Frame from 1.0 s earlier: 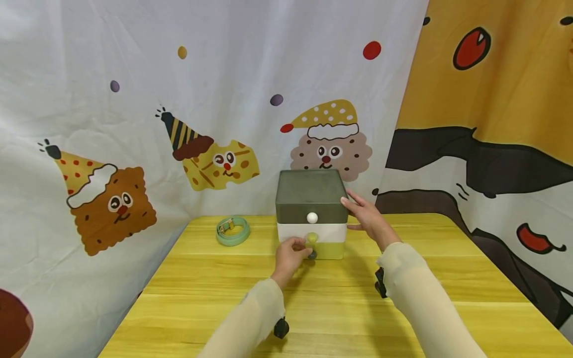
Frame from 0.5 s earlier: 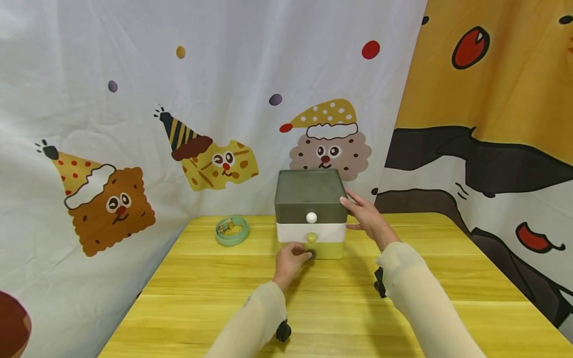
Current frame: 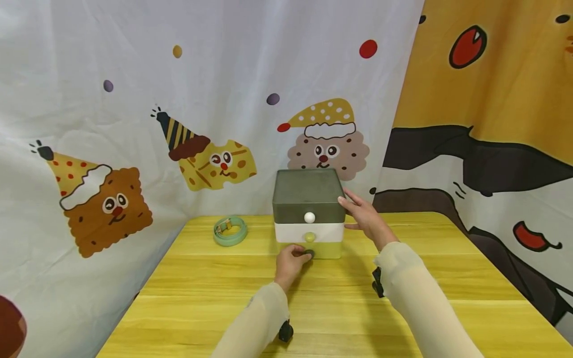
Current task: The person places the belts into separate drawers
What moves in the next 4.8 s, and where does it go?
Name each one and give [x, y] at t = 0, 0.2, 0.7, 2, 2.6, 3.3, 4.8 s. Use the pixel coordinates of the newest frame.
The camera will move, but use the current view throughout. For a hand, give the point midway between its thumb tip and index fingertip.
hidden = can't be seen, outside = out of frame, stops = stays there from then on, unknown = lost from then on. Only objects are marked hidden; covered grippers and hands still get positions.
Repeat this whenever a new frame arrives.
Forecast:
yellow-green drawer with gray knob: [310, 251] [310, 251] [310, 251] [310, 255] [310, 258] [310, 263] [311, 269]
left hand: [310, 255] [310, 255] [312, 255] [312, 262] [312, 269] [313, 277] [313, 290]

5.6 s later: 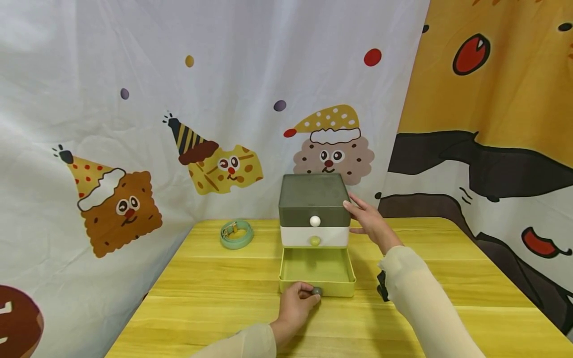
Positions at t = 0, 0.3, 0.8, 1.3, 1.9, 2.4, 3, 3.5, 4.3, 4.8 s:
left hand: [319, 296] [319, 298] [319, 300] [319, 302] [306, 294] [281, 277] [262, 263] [241, 255] [231, 244] [227, 242]

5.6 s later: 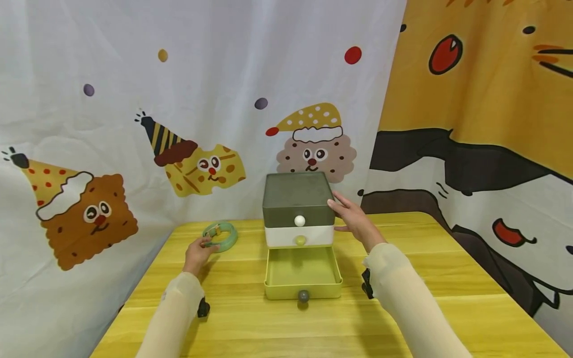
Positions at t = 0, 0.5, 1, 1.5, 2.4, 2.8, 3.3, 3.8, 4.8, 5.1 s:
coiled mint green belt: [220, 237] [220, 237] [220, 236] [222, 240] [223, 243] [225, 247] [224, 248] [225, 248] [235, 252] [241, 254]
left hand: [215, 243] [217, 245] [218, 246] [219, 252] [220, 256] [222, 259] [220, 259] [220, 260] [225, 266] [231, 269]

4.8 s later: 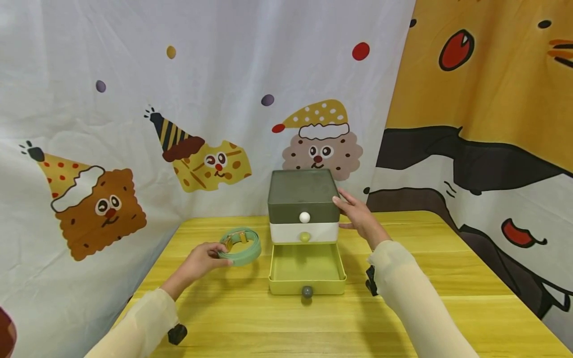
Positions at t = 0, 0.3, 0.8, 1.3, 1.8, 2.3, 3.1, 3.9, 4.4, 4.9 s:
coiled mint green belt: [240, 247] [246, 249] [261, 256] [276, 258] [285, 261] [293, 263] [302, 264] stops
left hand: [231, 261] [236, 264] [250, 269] [263, 271] [274, 274] [283, 274] [292, 273] [296, 272] stops

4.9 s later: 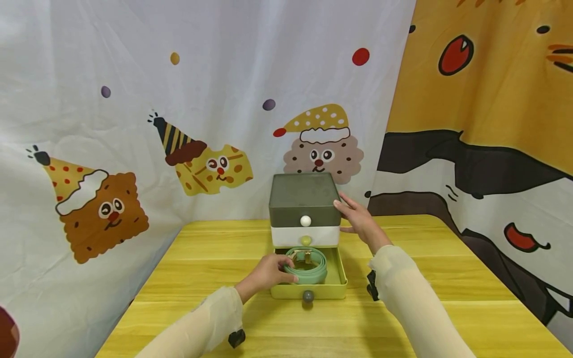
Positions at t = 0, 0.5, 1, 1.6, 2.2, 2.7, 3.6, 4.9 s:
left hand: [298, 277] [294, 270] [291, 267] [290, 267] [291, 270] [295, 277] [303, 298] [310, 301]

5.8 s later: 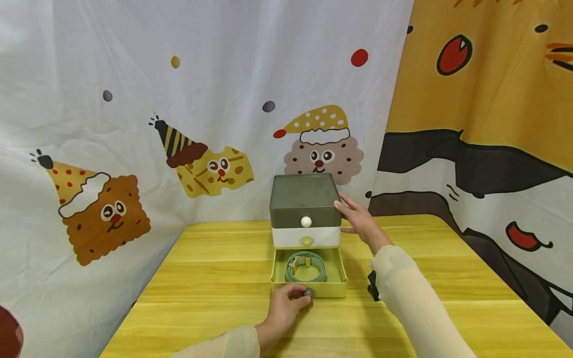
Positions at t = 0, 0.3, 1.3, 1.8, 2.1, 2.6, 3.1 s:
yellow-green drawer with gray knob: [308, 275] [308, 273] [308, 267] [307, 264] [307, 263] [307, 260] [307, 257]
left hand: [311, 297] [312, 292] [312, 279] [311, 274] [311, 272] [310, 267] [309, 263]

